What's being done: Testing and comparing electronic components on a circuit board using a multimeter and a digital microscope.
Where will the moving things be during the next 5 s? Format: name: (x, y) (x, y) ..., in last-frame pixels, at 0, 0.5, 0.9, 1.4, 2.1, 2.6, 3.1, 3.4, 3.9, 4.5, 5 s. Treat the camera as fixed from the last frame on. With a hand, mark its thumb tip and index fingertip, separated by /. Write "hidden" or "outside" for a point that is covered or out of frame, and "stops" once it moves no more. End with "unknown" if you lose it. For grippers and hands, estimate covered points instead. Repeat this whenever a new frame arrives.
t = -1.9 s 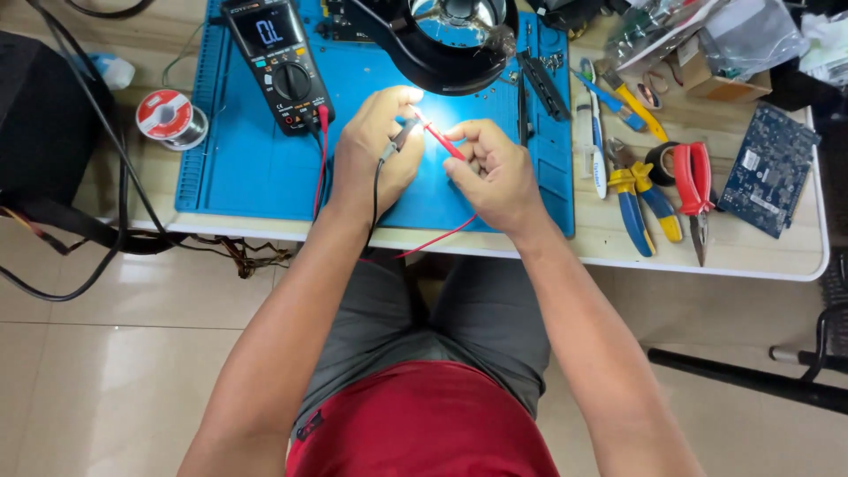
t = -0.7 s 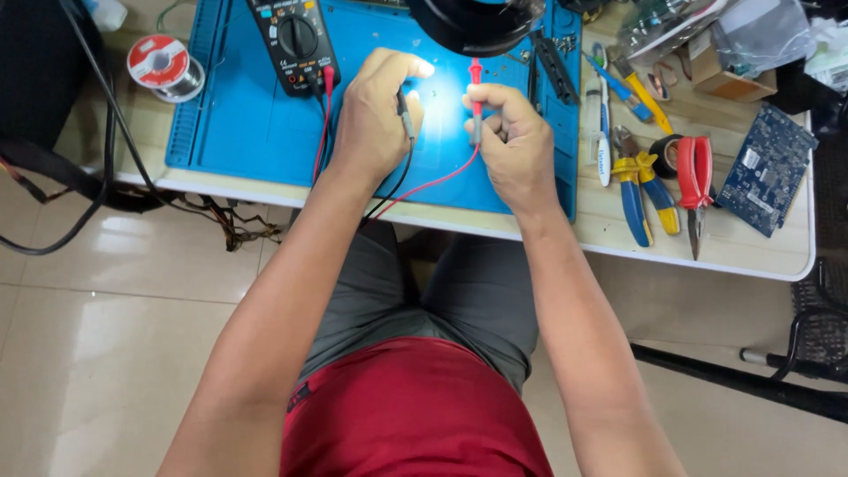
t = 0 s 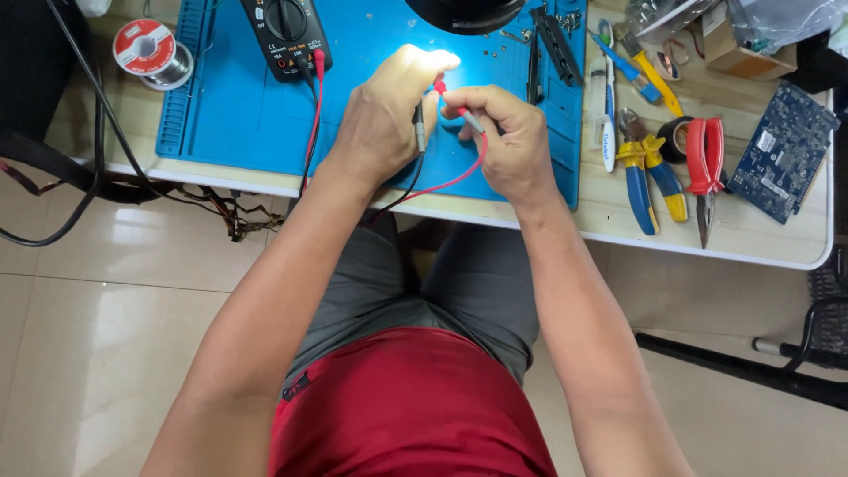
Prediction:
red multimeter probe: (453, 102) (400, 122) (257, 96) (280, 100) stops
black multimeter probe: (419, 125) (372, 140) (248, 107) (266, 95) stops
black digital multimeter: (288, 29) (288, 29) (288, 29) (288, 29) (288, 29) (288, 29) (288, 29) (288, 29) outside outside outside
left hand: (428, 98)/(451, 61) (371, 107)/(399, 88) (220, 95)/(245, 56) (217, 107)/(240, 70) (287, 50)/(293, 28) (265, 57)/(267, 38) (256, 61)/(220, 31) (261, 56)/outside (262, 22)/outside outside (349, 78)/(337, 36)
right hand: (468, 107)/(443, 99) (466, 110)/(453, 95) (463, 112)/(448, 105) (465, 109)/(449, 109) (436, 81)/(436, 85) (461, 66)/(466, 82) (476, 54)/(464, 31) (488, 33)/(486, 34) (482, 39)/(472, 52) (488, 59)/(466, 64) (486, 52)/(477, 56)

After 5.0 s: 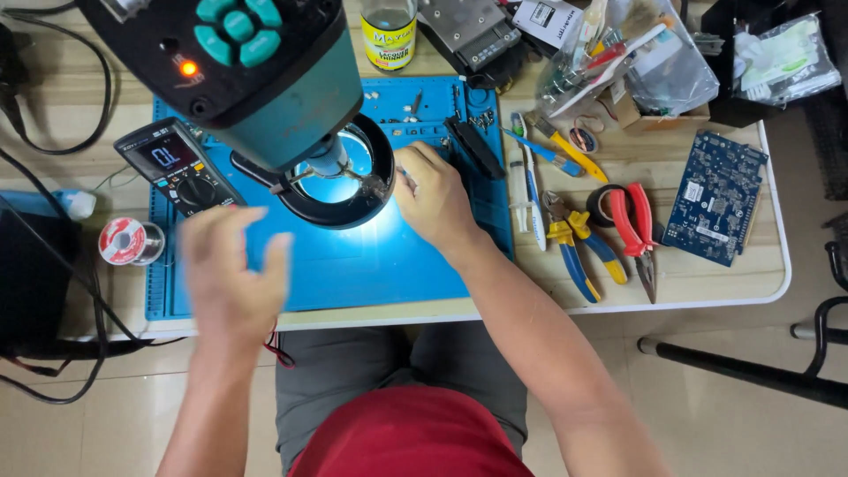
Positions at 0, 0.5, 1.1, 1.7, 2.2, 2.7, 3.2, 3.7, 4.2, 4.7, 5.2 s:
dark graphics card circuit board: (280, 76) (280, 76) (290, 70) (334, 201) (363, 220) (374, 230) (379, 236) (376, 242) (372, 243) (383, 238) (381, 242)
teal digital microscope with ring light: (272, 93) (272, 93) (272, 93) (272, 93) (272, 93) (272, 93) (272, 93) (272, 93) (272, 93) (310, 92) (294, 83)
left hand: (280, 235)/(260, 212) (391, 161)/(334, 120) (378, 171)/(312, 116) (364, 243)/(279, 191) (374, 276)/(304, 207) (400, 292)/(336, 231) (396, 314)/(334, 243) (396, 311)/(330, 241) (394, 310)/(328, 242) (392, 308)/(323, 238) (396, 317)/(323, 246)
right hand: (404, 172)/(395, 179) (396, 170)/(392, 178) (395, 167)/(392, 180) (400, 174)/(396, 176) (409, 185)/(413, 195) (402, 124)/(405, 135) (382, 77)/(401, 84) (402, 63)/(409, 73) (328, 194)/(334, 117) (317, 175)/(320, 130) (318, 174)/(314, 118)

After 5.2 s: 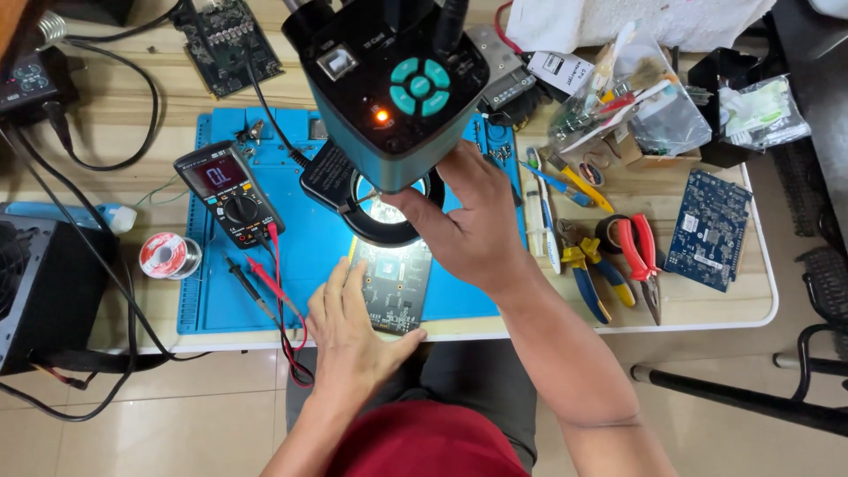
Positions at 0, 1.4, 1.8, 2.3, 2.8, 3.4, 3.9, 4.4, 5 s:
dark graphics card circuit board: (391, 265) (369, 267) (364, 269) (368, 278) (367, 270) (372, 267) (376, 266) (378, 269) (373, 276)
teal digital microscope with ring light: (391, 119) (375, 127) (354, 141) (351, 145) (356, 128) (378, 118) (372, 104) (381, 105) (359, 142)
left hand: (424, 334)/(358, 265) (402, 325)/(340, 265) (394, 330)/(333, 268) (407, 344)/(341, 280) (407, 341)/(341, 277) (411, 338)/(345, 271) (413, 337)/(347, 273) (414, 343)/(354, 271) (327, 288)/(323, 282)
right hand: (392, 196)/(392, 148) (380, 197)/(389, 130) (386, 198)/(391, 146) (386, 201)/(390, 145) (385, 195)/(391, 144) (388, 191)/(400, 141) (389, 191)/(395, 145) (409, 202)/(420, 130) (393, 387)/(404, 291)

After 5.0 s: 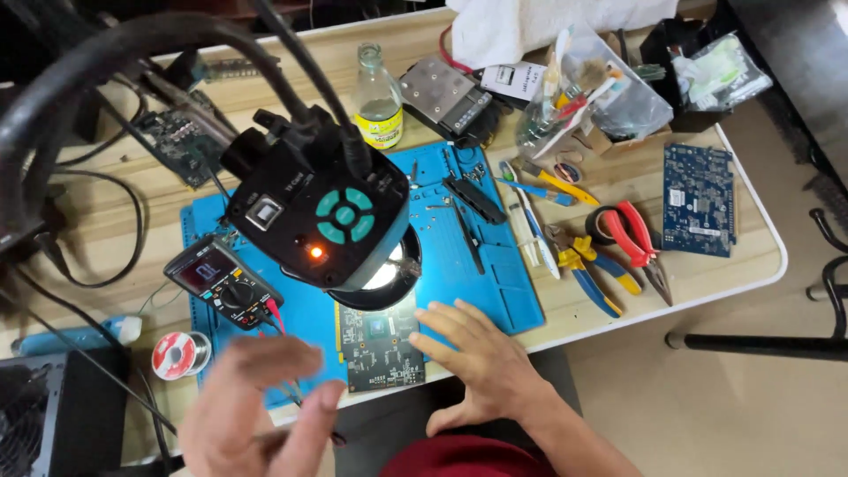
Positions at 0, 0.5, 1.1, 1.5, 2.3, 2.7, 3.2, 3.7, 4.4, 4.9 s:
dark graphics card circuit board: (379, 331) (388, 333) (385, 329) (384, 329) (390, 317) stops
teal digital microscope with ring light: (329, 225) (360, 203) (361, 196) (361, 194) (367, 190) (363, 191) (359, 193) (356, 194) (358, 193) (352, 196)
left hand: (329, 375)/(324, 369) (381, 281)/(319, 218) (376, 255)/(346, 238) (373, 253)/(348, 237) (378, 251)/(353, 228) (378, 253)/(354, 223) (380, 255)/(354, 222) (381, 254)/(355, 232) (368, 267)/(345, 238) (376, 264)/(351, 240)
right hand: (423, 437)/(412, 339) (416, 407)/(413, 348) (411, 393)/(413, 347) (415, 390)/(420, 347) (384, 395)/(349, 359) (390, 383)/(369, 367) (397, 384)/(378, 369) (394, 382)/(377, 367) (392, 388)/(381, 363) (392, 389)/(382, 361)

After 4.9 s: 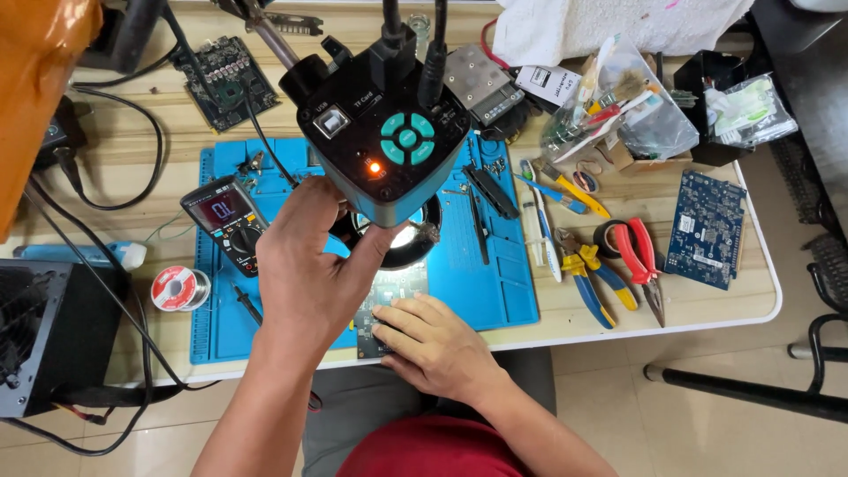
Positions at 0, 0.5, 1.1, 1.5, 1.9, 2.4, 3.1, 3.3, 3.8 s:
teal digital microscope with ring light: (386, 148) (384, 148) (385, 150) (385, 149) (382, 151) (381, 171) stops
left hand: (394, 223)/(374, 194) (395, 222)/(373, 199) (393, 222)/(371, 196) (394, 220)/(372, 198) (391, 224)/(363, 203) (323, 285)/(299, 276) (436, 320)/(386, 274) (419, 327)/(388, 277) (377, 329)/(356, 274)
right hand: (380, 356)/(375, 328) (380, 356)/(375, 328) (380, 356)/(375, 329) (380, 356)/(376, 328) (379, 358)/(376, 329) (386, 360)/(386, 336) (432, 345)/(430, 347) (432, 340)/(431, 346) (424, 320)/(423, 323)

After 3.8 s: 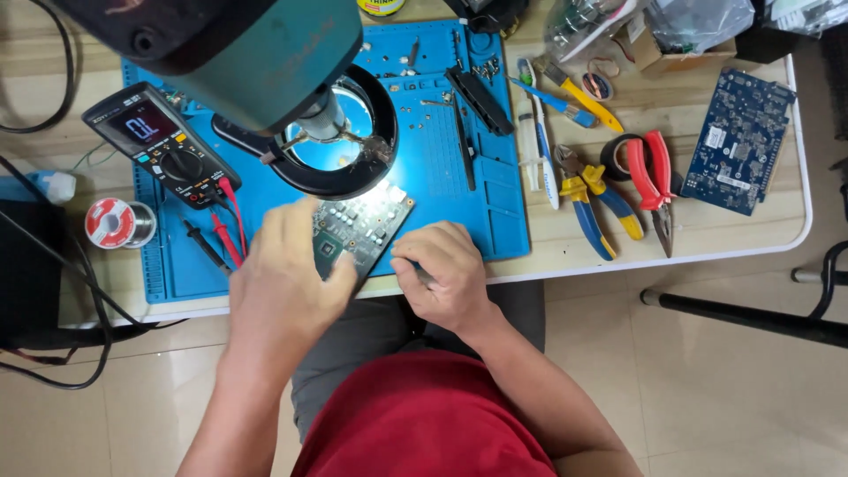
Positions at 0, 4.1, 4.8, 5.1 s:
dark graphics card circuit board: (352, 232) (363, 232) (370, 238) (369, 238)
right hand: (392, 256)/(392, 258) (384, 303)/(416, 232) stops

